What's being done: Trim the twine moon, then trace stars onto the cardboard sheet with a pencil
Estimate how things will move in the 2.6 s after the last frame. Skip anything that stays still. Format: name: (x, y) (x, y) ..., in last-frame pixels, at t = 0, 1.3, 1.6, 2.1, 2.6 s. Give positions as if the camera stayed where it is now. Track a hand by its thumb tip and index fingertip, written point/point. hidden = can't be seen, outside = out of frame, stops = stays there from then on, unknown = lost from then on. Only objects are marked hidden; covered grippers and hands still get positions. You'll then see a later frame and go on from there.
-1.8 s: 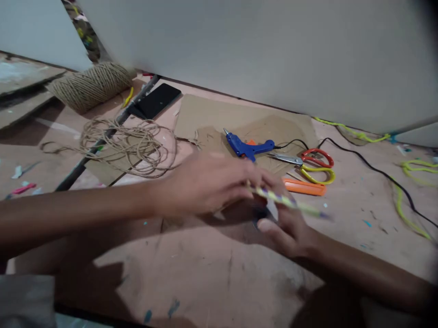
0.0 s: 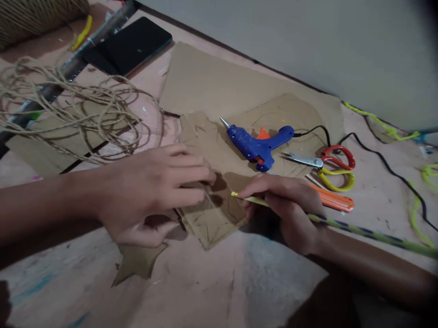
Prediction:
yellow-green pencil with purple dots: (335, 224) (329, 225) (327, 220) (327, 232) (327, 239)
left hand: (187, 218)/(198, 206) (197, 219)/(234, 169) (197, 217)/(233, 169) stops
right hand: (259, 194)/(239, 210) (251, 202)/(249, 224) (249, 199)/(249, 223) (249, 197)/(248, 219) (241, 207)/(247, 224)

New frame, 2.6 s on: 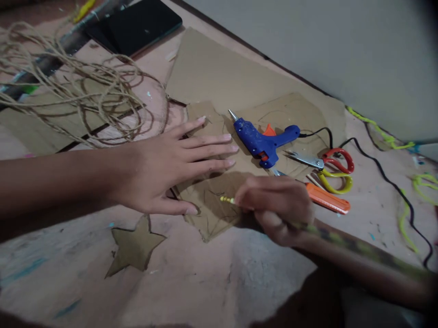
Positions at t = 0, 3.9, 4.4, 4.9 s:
yellow-green pencil with purple dots: (328, 236) hidden (334, 237) (333, 224)
left hand: (199, 209)/(234, 164) (211, 222)/(248, 167) (209, 218)/(248, 169) (208, 209)/(236, 171)

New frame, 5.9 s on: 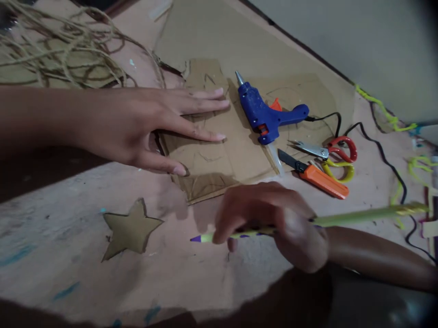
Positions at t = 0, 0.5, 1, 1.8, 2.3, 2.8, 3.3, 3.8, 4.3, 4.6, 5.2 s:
yellow-green pencil with purple dots: (315, 222) (327, 222) (339, 223) (320, 203) (317, 202) (275, 139) (308, 179) (305, 177) stops
cardboard sheet with pencil outlines: (250, 141) (250, 155) (250, 145) stops
left hand: (197, 148)/(223, 142) (194, 182)/(226, 179) (195, 186)/(237, 150) (198, 187)/(236, 150) (195, 190)/(237, 149) (193, 192)/(233, 140) (191, 193)/(235, 132) (192, 195)/(238, 135) (193, 195)/(236, 135) (194, 192)/(236, 135) (197, 185)/(235, 136)

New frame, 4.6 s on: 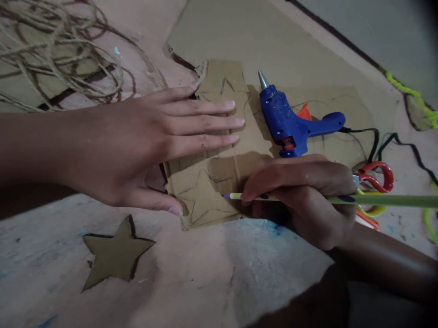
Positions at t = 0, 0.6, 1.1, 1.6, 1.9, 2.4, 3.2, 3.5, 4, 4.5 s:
yellow-green pencil with purple dots: (335, 200) (332, 197) (337, 198) (333, 199) (336, 198) (335, 199) (359, 250) (369, 270) (364, 268) (355, 285)
cardboard sheet with pencil outlines: (260, 148) (260, 148) (260, 148) (260, 148) (260, 148) (260, 148) (261, 164) stops
left hand: (191, 207)/(242, 138) (195, 199)/(241, 138) (194, 203)/(242, 137) (191, 204)/(240, 139) (194, 203)/(240, 139) (193, 202)/(239, 139) (192, 218)/(240, 165) (188, 216)/(241, 163) (191, 218)/(236, 167) (195, 216)/(234, 165)
right hand: (261, 186)/(248, 214) (263, 183)/(249, 214) (260, 190)/(256, 221) (263, 188)/(256, 219) (265, 189)/(262, 220) (261, 181)/(250, 210) unknown

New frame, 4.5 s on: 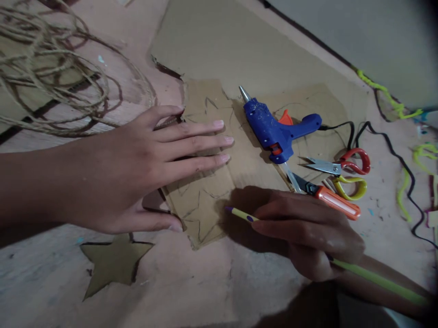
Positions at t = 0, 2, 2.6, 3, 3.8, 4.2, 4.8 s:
yellow-green pencil with purple dots: (332, 261) (345, 260) (334, 242) (330, 247) (324, 256) (327, 250) (331, 241)
left hand: (191, 215)/(225, 164) (184, 209)/(239, 155) (184, 201)/(225, 158) (185, 211)/(232, 164) (182, 205)/(235, 161) (190, 206)/(230, 162) (184, 201)/(228, 162)
right hand: (277, 228)/(253, 232) (286, 228)/(250, 226) (274, 207)/(250, 206) unknown

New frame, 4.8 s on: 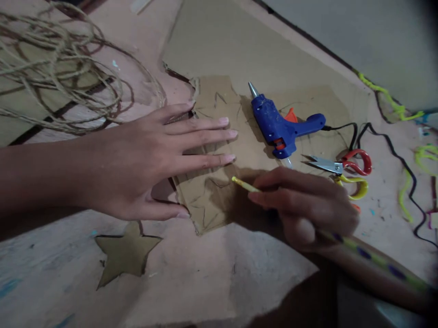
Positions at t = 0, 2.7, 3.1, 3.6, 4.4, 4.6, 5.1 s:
left hand: (190, 199)/(234, 163) (192, 225)/(229, 175) (195, 230)/(229, 174) (193, 233)/(227, 174) (188, 229)/(231, 172) stops

